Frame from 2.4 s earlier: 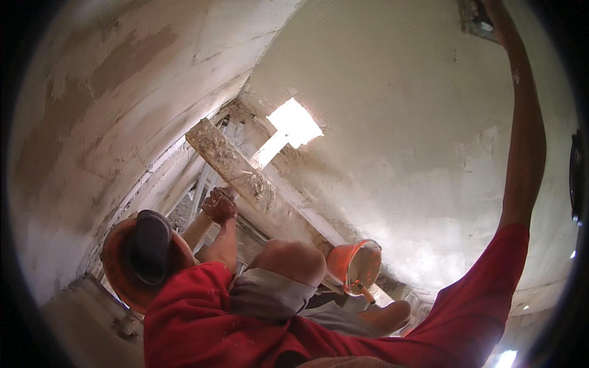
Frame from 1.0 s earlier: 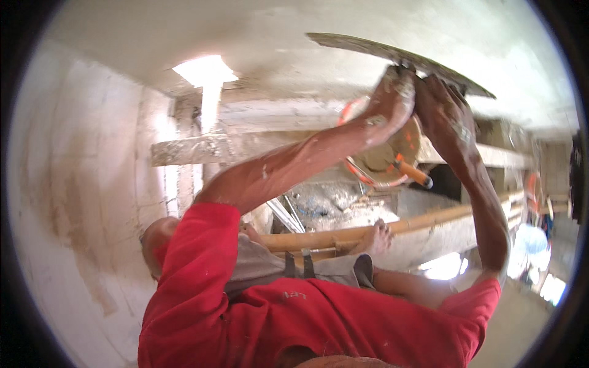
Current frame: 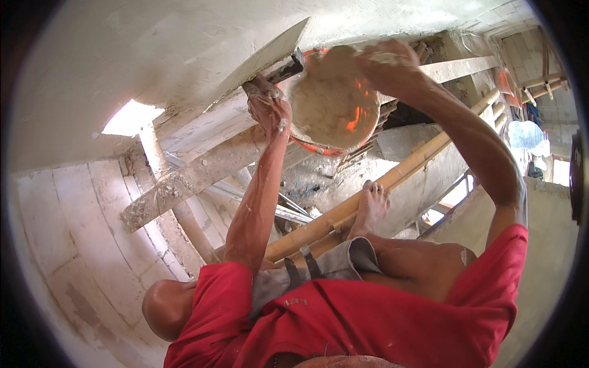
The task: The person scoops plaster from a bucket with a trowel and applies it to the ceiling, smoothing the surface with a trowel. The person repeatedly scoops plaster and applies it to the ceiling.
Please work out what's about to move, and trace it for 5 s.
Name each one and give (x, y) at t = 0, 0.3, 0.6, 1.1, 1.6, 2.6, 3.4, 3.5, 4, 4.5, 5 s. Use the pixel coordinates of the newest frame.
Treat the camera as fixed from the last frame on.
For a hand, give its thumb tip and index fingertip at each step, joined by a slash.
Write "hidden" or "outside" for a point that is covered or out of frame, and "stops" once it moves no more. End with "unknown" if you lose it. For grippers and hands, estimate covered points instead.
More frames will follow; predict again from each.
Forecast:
large rectangular plastering trowel: (267, 60) (267, 60) (267, 63) (262, 66) (261, 65) (263, 65) (262, 62) (264, 60) (243, 61) (307, 70) (352, 88)
small trowel with orange handle: (348, 63) (327, 91) (358, 71) (341, 124) (335, 124) (339, 116) (340, 118) (347, 111) (385, 67) (349, 29) (363, 39)
left hand: (273, 80)/(258, 76) (272, 84)/(258, 80) (277, 82)/(259, 78) (278, 92)/(258, 83) (280, 87)/(254, 81) (285, 85)/(259, 79) (279, 83)/(253, 76) (276, 80)/(255, 73) (255, 82)/(243, 72) (295, 70)/(303, 58) (313, 90)/(310, 67)
right hand: (365, 73)/(366, 66) (357, 99)/(352, 94) (387, 89)/(384, 78) (360, 129)/(366, 127) (366, 130)/(368, 142) (359, 118)/(361, 115) (377, 121)/(377, 131) (385, 115)/(381, 123) (442, 83)/(424, 81) (410, 63)/(398, 48) (390, 109)/(396, 74)

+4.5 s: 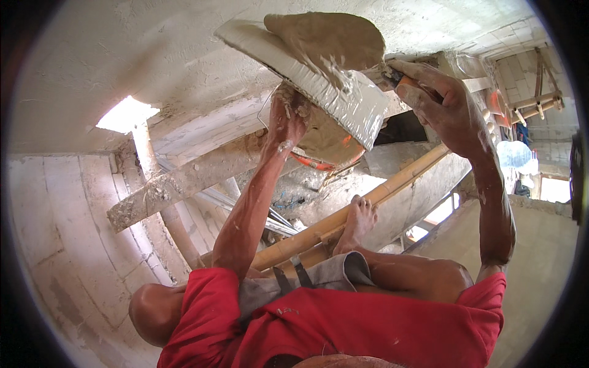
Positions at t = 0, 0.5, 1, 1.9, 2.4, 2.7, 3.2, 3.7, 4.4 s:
large rectangular plastering trowel: (306, 85) (350, 106) (331, 85) (134, 105) (91, 77) (97, 87) (109, 103) (123, 120) (97, 73)
small trowel with orange handle: (354, 51) (365, 60) (407, 115) (360, 131) stops
left hand: (296, 84)/(304, 73) (312, 106)/(310, 83) (311, 103)/(300, 72) (142, 108)/(139, 105) (88, 85)/(93, 82) unknown
right hand: (408, 87)/(398, 71) (384, 128)/(392, 95) (409, 146)/(411, 130) (378, 112)/(378, 97) (369, 105)/(369, 89) (337, 85)/(336, 66) unknown

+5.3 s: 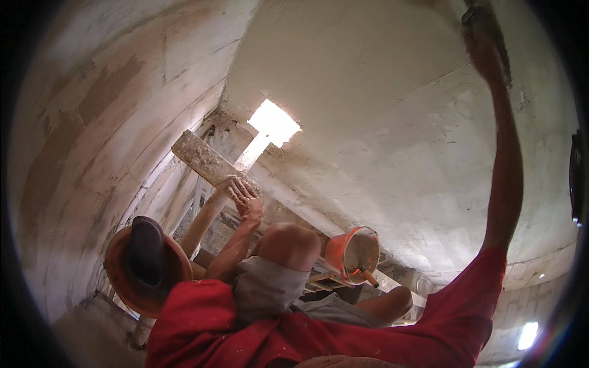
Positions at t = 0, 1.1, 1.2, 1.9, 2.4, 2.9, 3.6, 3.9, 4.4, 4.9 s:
large rectangular plastering trowel: (492, 39) (290, 53) (296, 30) outside outside (431, 55) (409, 186) (394, 212) (365, 199) (356, 212)
small trowel with orange handle: (363, 273) (363, 273) (363, 273) (363, 273) (363, 273) (363, 273) (363, 273) (363, 273) (363, 270) (369, 258)
left hand: (253, 198)/(242, 182) (259, 199)/(244, 181) (261, 206)/(240, 182) (252, 198)/(242, 182) (261, 204)/(240, 182) (262, 206)/(241, 181) (411, 207)/(396, 215) (385, 217)/(381, 224) (361, 201)/(357, 206) (355, 211)/(347, 217)
right hand: (463, 37)/(468, 19) (283, 74)/(293, 67) (290, 52)/(302, 47) outside outside (424, 67)/(418, 73) (405, 211)/(411, 202) (394, 237)/(401, 224) (367, 269)/(372, 266) (371, 269)/(374, 265)

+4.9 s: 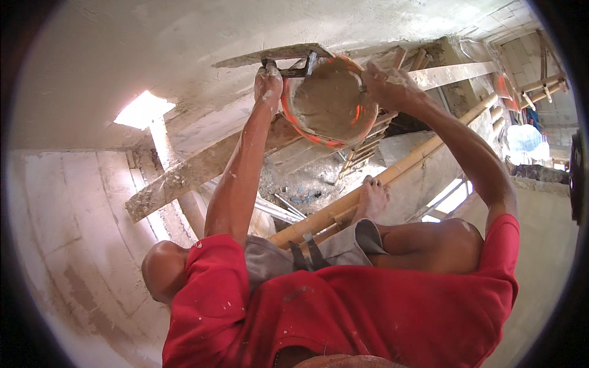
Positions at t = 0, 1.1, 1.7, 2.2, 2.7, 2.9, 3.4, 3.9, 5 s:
large rectangular plastering trowel: (275, 57) (272, 56) (262, 54) (239, 53) (314, 69) (319, 69) (335, 71) (338, 71) (310, 41)
small trowel with orange handle: (357, 81) (337, 113) (354, 96) (369, 82) (338, 44) (334, 27) (347, 0) (381, 47) (363, 106)
left hand: (269, 61)/(277, 72) (271, 64)/(272, 71) (253, 60)/(265, 62) (234, 64)/(240, 59) (288, 72)/(303, 64) (291, 71)/(309, 66) (320, 88)/(318, 68) (311, 93)/(304, 69) (295, 55)/(285, 41)
right hand: (373, 92)/(372, 83) (364, 117)/(365, 127) (386, 102)/(390, 117) (410, 89)/(413, 105) (388, 66)/(389, 76) (380, 56)/(381, 61) (390, 49)/(388, 32) (386, 94)/(395, 73) (375, 108)/(377, 103)

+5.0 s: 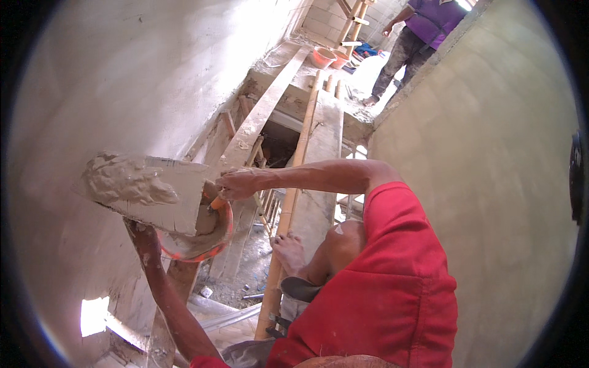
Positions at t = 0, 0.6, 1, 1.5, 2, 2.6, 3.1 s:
large rectangular plastering trowel: (145, 191) (136, 184) (138, 180) (144, 176) (150, 171) (151, 160) (110, 147)
left hand: (144, 213)/(132, 203) (141, 207)/(129, 200) (141, 203)/(128, 197) (154, 199)/(140, 188) (164, 214)/(155, 209) (191, 194)/(173, 182) (127, 312)/(96, 286)
right hand: (224, 198)/(223, 191) (221, 186)/(215, 175) (220, 212)/(210, 205) (206, 213)/(181, 203) (213, 214)/(190, 205) (189, 176)/(173, 159) (140, 131)/(124, 131)

